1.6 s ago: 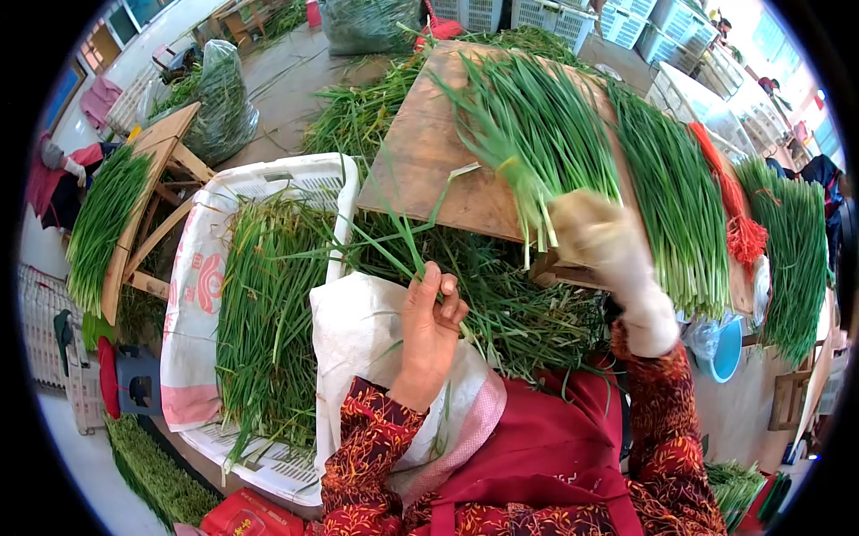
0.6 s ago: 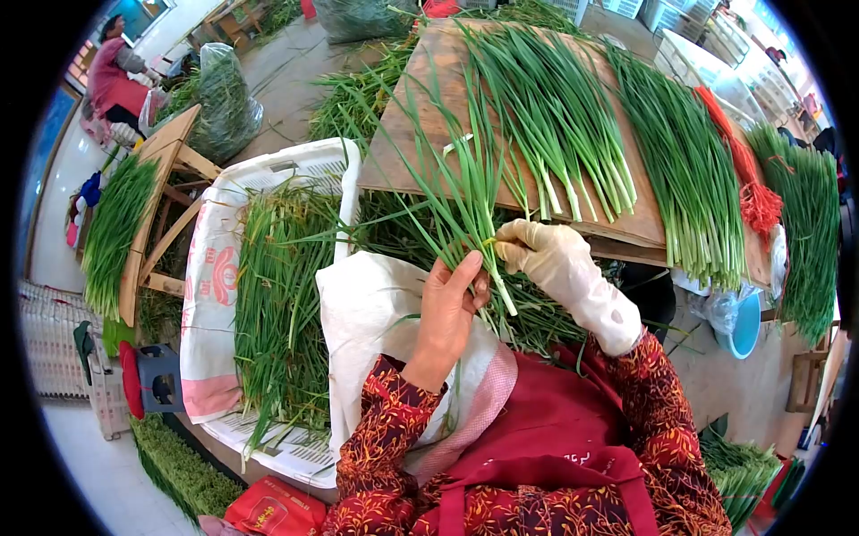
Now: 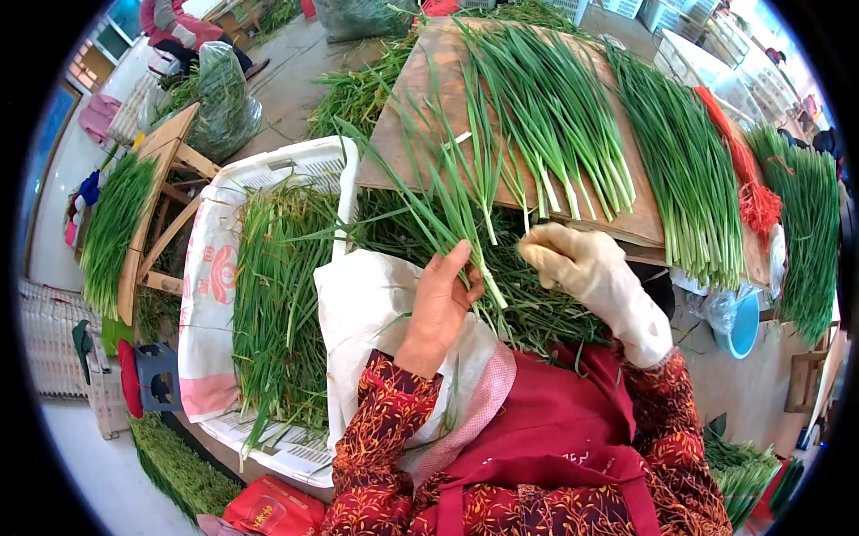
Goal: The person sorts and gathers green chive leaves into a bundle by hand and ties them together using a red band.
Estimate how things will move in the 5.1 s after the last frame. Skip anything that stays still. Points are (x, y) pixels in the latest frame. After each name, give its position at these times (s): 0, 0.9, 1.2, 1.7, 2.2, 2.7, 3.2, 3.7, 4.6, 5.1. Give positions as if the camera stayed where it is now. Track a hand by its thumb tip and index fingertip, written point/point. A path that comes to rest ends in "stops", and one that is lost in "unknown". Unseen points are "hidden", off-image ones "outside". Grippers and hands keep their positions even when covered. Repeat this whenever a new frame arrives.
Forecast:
bunch of green chives: (440, 222) (370, 214) (412, 214) (420, 214) (363, 239) (389, 229) (450, 227) (337, 217) (438, 245) (429, 236)
left hand: (466, 244)/(466, 246) (404, 227)/(404, 227) (461, 236)/(456, 234) (444, 241)/(469, 235) (381, 231)/(397, 232) (431, 236)/(433, 234) (486, 255)/(485, 256) (389, 241)/(395, 243) (477, 267)/(479, 284) (480, 269)/(480, 265)
right hand: (528, 255)/(532, 253) (579, 332)/(592, 324) (485, 272)/(494, 242) (492, 273)/(499, 269) (601, 307)/(596, 310) (492, 232)/(480, 252) (504, 271)/(502, 268) (549, 325)/(563, 317) (517, 277)/(511, 297) (499, 273)/(497, 272)

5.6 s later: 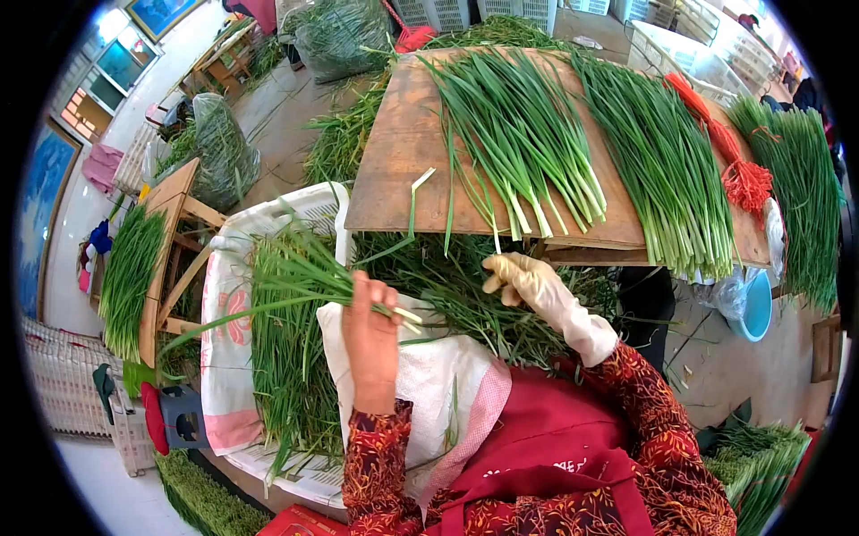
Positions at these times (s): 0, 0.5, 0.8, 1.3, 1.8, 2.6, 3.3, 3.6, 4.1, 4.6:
bunch of green chives: (322, 279) (417, 264) (342, 253) (357, 278) (423, 247) (453, 260) (439, 261) (443, 259) (454, 258) (438, 260)
left hand: (355, 284)/(367, 280) (447, 291)/(462, 290) (392, 285)/(408, 278) (395, 280)/(409, 273) (464, 245)/(473, 239) (499, 274)/(498, 271) (484, 275)/(478, 278) (487, 275)/(484, 277) (487, 271)/(489, 272) (476, 279)/(475, 283)
right hand: (499, 260)/(491, 269) (478, 328)/(482, 337) (478, 326)/(503, 346) (521, 229)/(543, 219) (537, 244)/(525, 264) (511, 267)/(508, 282) (527, 263)/(526, 279) (509, 283)/(508, 289) (506, 290)/(504, 299) (510, 284)/(521, 303)

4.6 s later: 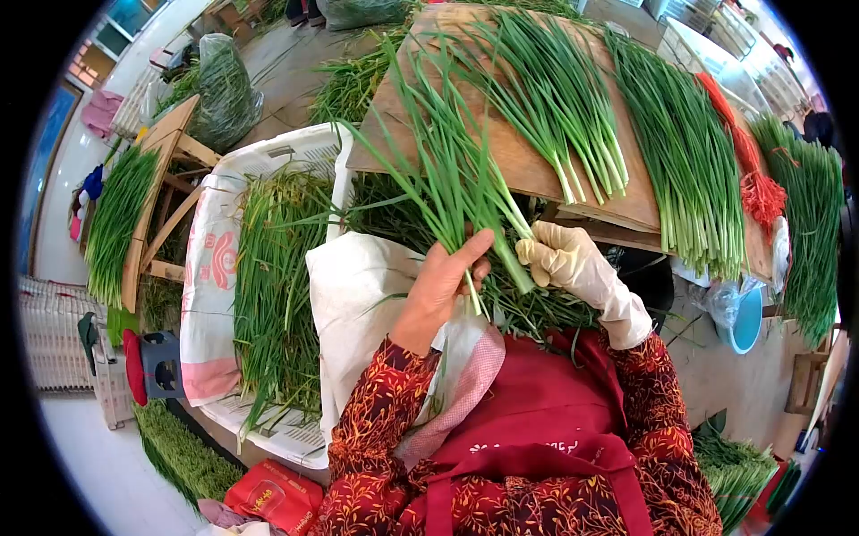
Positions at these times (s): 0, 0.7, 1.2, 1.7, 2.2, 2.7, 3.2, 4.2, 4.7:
bunch of green chives: (447, 208) (463, 205) (464, 212) (400, 212) (386, 212) (464, 196) (466, 203) (482, 178) (492, 188)
left hand: (486, 233)/(484, 238) (506, 233)/(505, 247) (508, 249)/(498, 243) (441, 229)/(434, 232) (411, 227)/(423, 223) (512, 227)/(508, 224) (511, 239)/(504, 237) (532, 206)/(532, 207) (536, 236)/(532, 231)
right hand: (523, 243)/(532, 266) (517, 252)/(514, 256) (520, 245)/(519, 254) (553, 235)/(551, 247) (585, 234)/(567, 251) (536, 260)/(542, 251) (523, 259)/(524, 257) (555, 225)/(546, 236) (543, 218)/(541, 215)

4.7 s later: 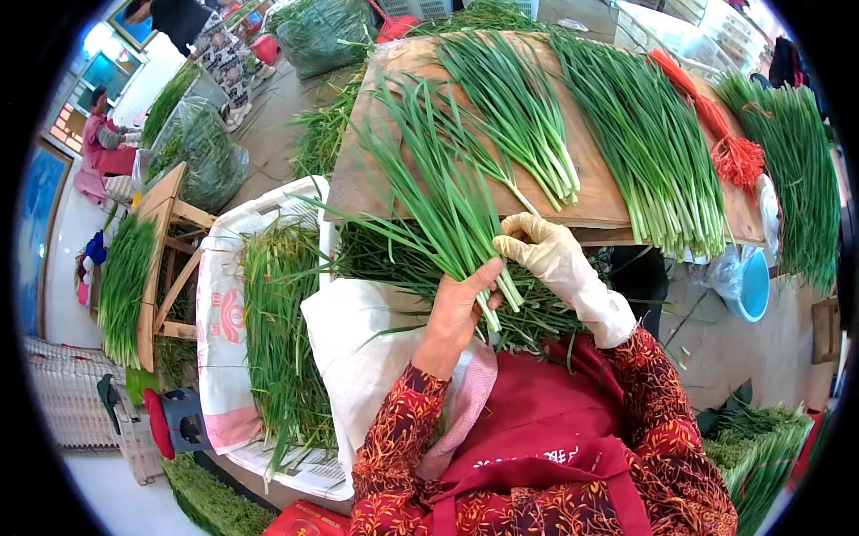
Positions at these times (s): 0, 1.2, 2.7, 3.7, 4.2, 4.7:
bunch of green chives: (450, 221) (454, 214) (439, 188) (448, 212) (446, 215) (446, 219)
loose bunch of green chives: (517, 118) (517, 118) (521, 111) (499, 161) (511, 169) (511, 169)
left hand: (498, 258)/(495, 253) (493, 249)/(495, 249) (513, 234)/(511, 225) (508, 244)/(508, 232) (496, 248)/(503, 239) (505, 259)/(503, 248)
right hand: (502, 240)/(502, 236) (508, 288)/(516, 280) (554, 206)/(567, 205) (528, 267)/(524, 256) (546, 247)/(532, 254) (548, 269)/(554, 254)

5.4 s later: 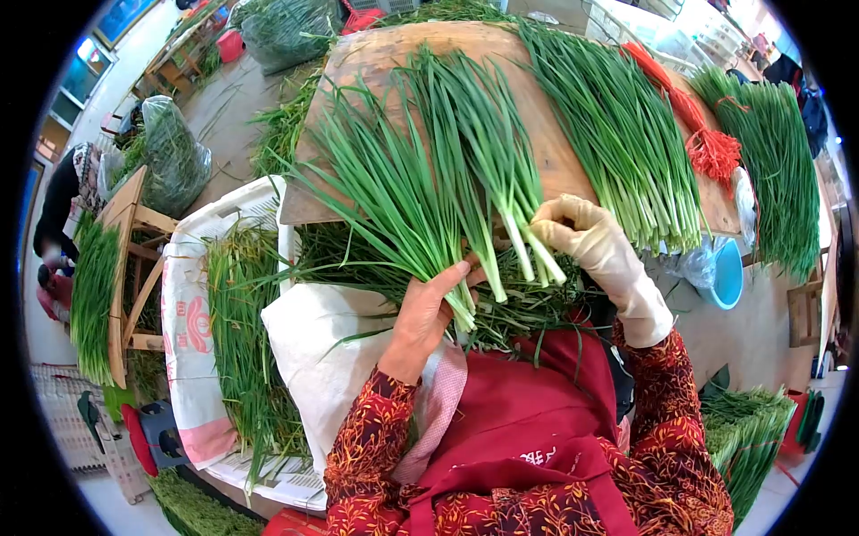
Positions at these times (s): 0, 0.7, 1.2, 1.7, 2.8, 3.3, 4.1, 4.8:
bunch of green chives: (400, 217) (416, 216) (430, 217) (427, 219) (426, 215) (424, 218) (439, 213) (452, 215)
loose bunch of green chives: (490, 154) (486, 165) (486, 165) (489, 161) (493, 159) (496, 153) (511, 159) (522, 168)
left hand: (463, 264)/(466, 245) (485, 265)/(482, 244) (490, 272)/(488, 249) (487, 264)/(487, 249) (496, 272)/(493, 250) (487, 275)/(487, 258) (493, 265)/(495, 247) (501, 273)/(501, 257)
right hand: (538, 227)/(533, 227) (628, 311)/(635, 315) (500, 265)/(522, 255) (529, 246)/(517, 257) (508, 238)/(520, 222) (516, 233)/(527, 220) (508, 245)/(509, 235) (522, 292)/(525, 277)

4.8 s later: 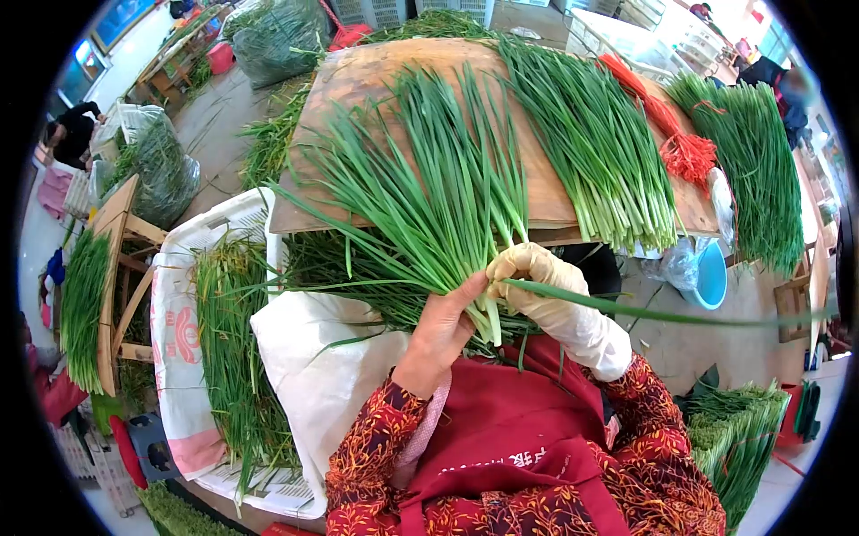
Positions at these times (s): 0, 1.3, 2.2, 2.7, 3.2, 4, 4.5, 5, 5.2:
bunch of green chives: (432, 221) (398, 217) (403, 223) (369, 227) (437, 211) (428, 221) (429, 216) (434, 209) (438, 203)
loose bunch of green chives: (497, 174) (483, 195) (484, 189) (491, 184) (521, 201) (509, 197) (510, 193) (492, 199) (487, 208)
left hand: (479, 274)/(480, 260) (463, 264)/(460, 254) (470, 272)/(463, 262) (428, 267)/(430, 257) (477, 268)/(478, 262) (486, 271)/(482, 261) (480, 274)/(478, 264) (487, 266)/(496, 268) (477, 262)/(501, 254)
right hand: (500, 290)/(502, 276) (487, 288)/(478, 284) (489, 276)/(478, 270) (508, 267)/(504, 277) (541, 262)/(536, 270) (523, 250)/(510, 254) (524, 248)/(511, 252) (498, 272)/(497, 300) (496, 286)/(498, 320)

